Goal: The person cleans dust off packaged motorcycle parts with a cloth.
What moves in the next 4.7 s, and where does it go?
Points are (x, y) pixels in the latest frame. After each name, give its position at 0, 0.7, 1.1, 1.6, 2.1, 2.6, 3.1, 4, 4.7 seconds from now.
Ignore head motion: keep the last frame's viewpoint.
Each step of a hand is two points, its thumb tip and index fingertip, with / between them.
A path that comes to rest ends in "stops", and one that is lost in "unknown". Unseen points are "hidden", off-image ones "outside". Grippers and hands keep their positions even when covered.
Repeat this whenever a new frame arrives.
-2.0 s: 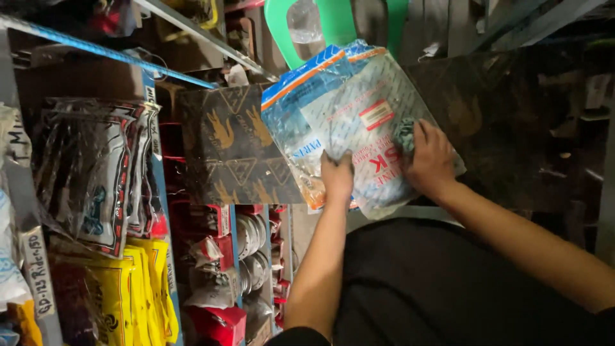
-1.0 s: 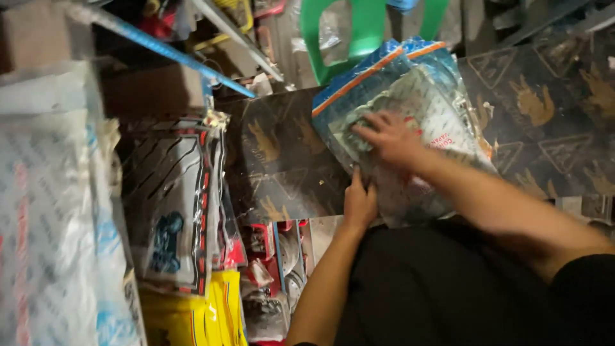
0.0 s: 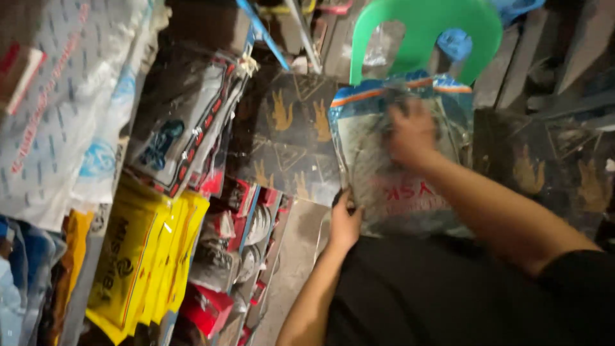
blue-green cleaning cloth: (402, 104) (423, 130) (373, 197) (391, 205) (377, 183) (417, 119) (400, 125) (416, 114) (404, 154)
left hand: (362, 209)/(350, 187) (356, 204)/(348, 195) (356, 199)/(355, 191) (357, 195)/(349, 188) (357, 196)/(351, 194) (357, 196)/(351, 186) (358, 197)/(352, 190) (357, 200)/(345, 188) (354, 194)/(347, 188)
right hand: (392, 137)/(393, 109) (420, 164)/(419, 143) (391, 226)/(375, 204) (414, 231)/(401, 208) (390, 203)/(381, 184) (401, 151)/(402, 128) (402, 154)/(395, 139) (402, 142)/(407, 127) (411, 187)/(405, 174)

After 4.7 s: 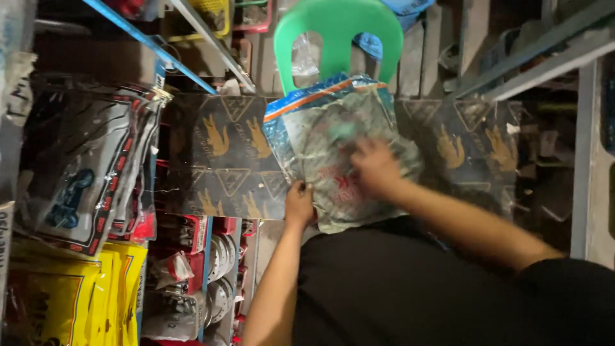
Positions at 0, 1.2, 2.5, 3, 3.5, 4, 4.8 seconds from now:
blue-green cleaning cloth: (352, 140) (343, 130) (338, 164) (339, 166) (325, 178) (334, 186) (343, 191)
left hand: (312, 187)/(306, 182) (310, 187)/(303, 183) (340, 183)/(328, 152) (347, 183)/(320, 149) (335, 177)/(329, 167) (351, 194)/(337, 173) (335, 171)/(341, 170)
right hand: (363, 172)/(356, 160) (354, 163)/(350, 146) (343, 170)/(343, 163) (350, 170)/(346, 158) (343, 176)/(344, 176) (344, 208)/(326, 177) (343, 203)/(335, 177)

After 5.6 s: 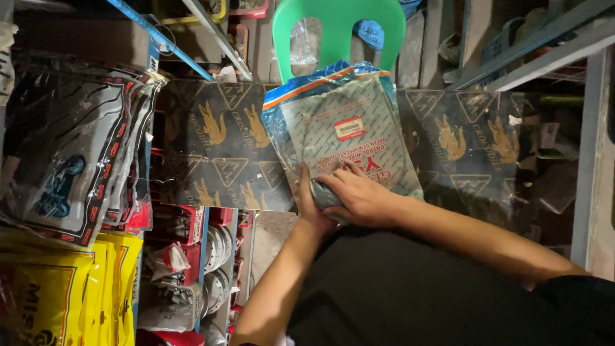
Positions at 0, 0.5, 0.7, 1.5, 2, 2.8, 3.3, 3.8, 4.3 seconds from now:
blue-green cleaning cloth: (325, 193) (359, 132) (333, 148) (307, 173) (326, 108) (305, 141) (380, 145) (397, 167) (316, 239)
grey YSK cable packet: (352, 142) (352, 142) (352, 142) (352, 142) (352, 142) (352, 142) (352, 155) (336, 151) (319, 167)
left hand: (299, 166)/(341, 160) (310, 183)/(298, 176) (318, 185)/(298, 172) (317, 184)/(294, 170) (324, 195)/(307, 173) (316, 184)/(307, 171) (328, 193)/(327, 187) (302, 178)/(300, 168) (286, 195)/(286, 174)
right hand: (328, 215)/(317, 179) (371, 137)/(368, 115) (352, 164)/(349, 126) (326, 174)/(316, 150) (351, 113)/(347, 86) (334, 156)/(323, 138) (381, 163)/(381, 132) (396, 175)/(384, 157) (375, 159)/(378, 134)

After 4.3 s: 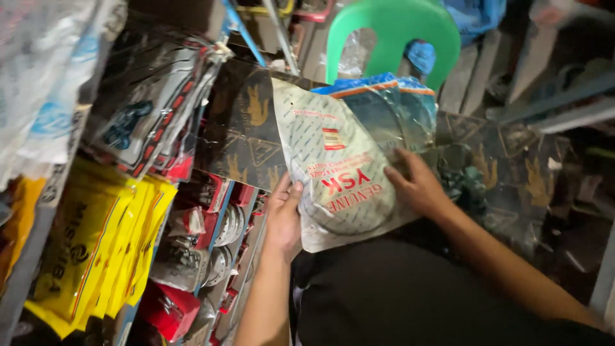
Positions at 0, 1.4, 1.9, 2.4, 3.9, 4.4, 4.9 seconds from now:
blue-green cleaning cloth: (462, 181) (462, 181) (462, 181) (462, 181) (420, 160) (359, 172) (367, 158)
grey YSK cable packet: (336, 165) (99, 117) outside outside (32, 17) stops
blue and orange Toko parts packet: (384, 115) (384, 115) (384, 115) (384, 115) (350, 155) (370, 151) (383, 146)
left hand: (301, 183)/(304, 164) (85, 214)/(56, 192) (104, 204)/(59, 160) (8, 156)/outside (317, 165)/(308, 151) (333, 174)/(325, 151) (370, 190)/(366, 139)
right hand: (389, 171)/(397, 150) (173, 19)/outside outside (78, 27)/outside (444, 175)/(438, 162) (358, 202)/(345, 179) (372, 157)/(363, 161)

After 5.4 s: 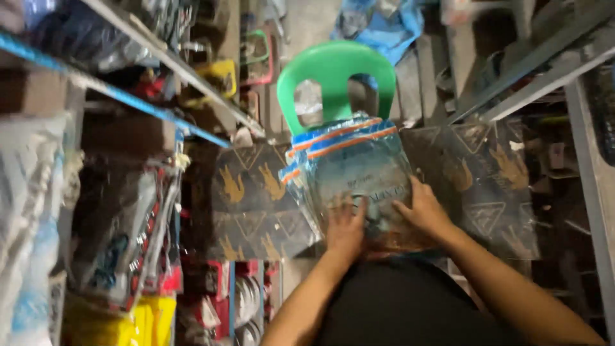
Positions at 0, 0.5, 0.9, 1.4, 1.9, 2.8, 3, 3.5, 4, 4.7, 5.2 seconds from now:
blue-green cleaning cloth: (354, 207) (352, 191) (347, 176) (317, 150) (398, 147) (358, 231) (371, 219) (361, 167) (380, 219) (357, 246) (361, 190)
left hand: (357, 221)/(358, 191) (349, 195)/(348, 177) (370, 191)/(351, 170) (334, 169)/(323, 145) (392, 184)/(410, 156) (358, 273)/(377, 248) (362, 236)/(377, 217) (372, 197)/(373, 175) (378, 213)/(380, 199) (346, 238)/(332, 237) (344, 254)/(338, 246)
right hand: (395, 204)/(414, 174) (401, 206)/(413, 175) (400, 211)/(410, 178) (399, 205)/(410, 177) (397, 207)/(413, 179) (401, 208)/(416, 178) (401, 208)/(417, 179) (401, 208)/(417, 179) (375, 242)/(364, 210) (367, 259)/(351, 230) (359, 217)/(347, 188)

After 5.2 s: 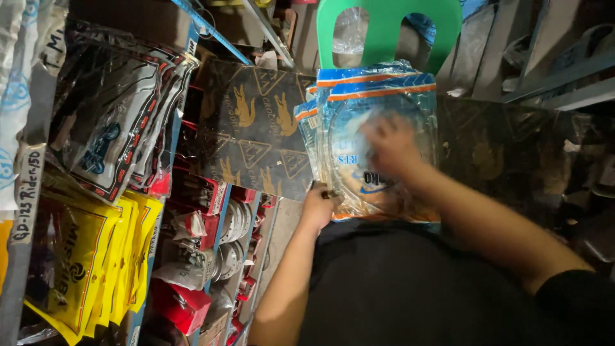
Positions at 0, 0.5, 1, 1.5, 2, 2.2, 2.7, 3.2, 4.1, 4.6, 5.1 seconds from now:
blue-green cleaning cloth: (375, 130) (346, 177) (354, 144) (395, 92) (365, 186) (357, 186) (354, 159) (378, 134) (357, 171) (380, 138) (363, 170)
left hand: (342, 198)/(337, 191) (331, 195)/(334, 192) (333, 183)/(332, 181) (334, 184)/(337, 175) (335, 177)/(336, 177) (335, 178)/(335, 178) (337, 179)/(339, 183) (337, 182)/(339, 181) (337, 182)/(337, 187) stops
right hand: (365, 163)/(360, 130) (359, 191)/(337, 172) (355, 166)/(342, 144) (393, 104)/(393, 86) (368, 201)/(364, 183) (369, 201)/(362, 183) (352, 177)/(347, 158) (378, 159)/(374, 136) (361, 185)/(354, 165) (377, 164)/(372, 141) (373, 189)/(361, 161)

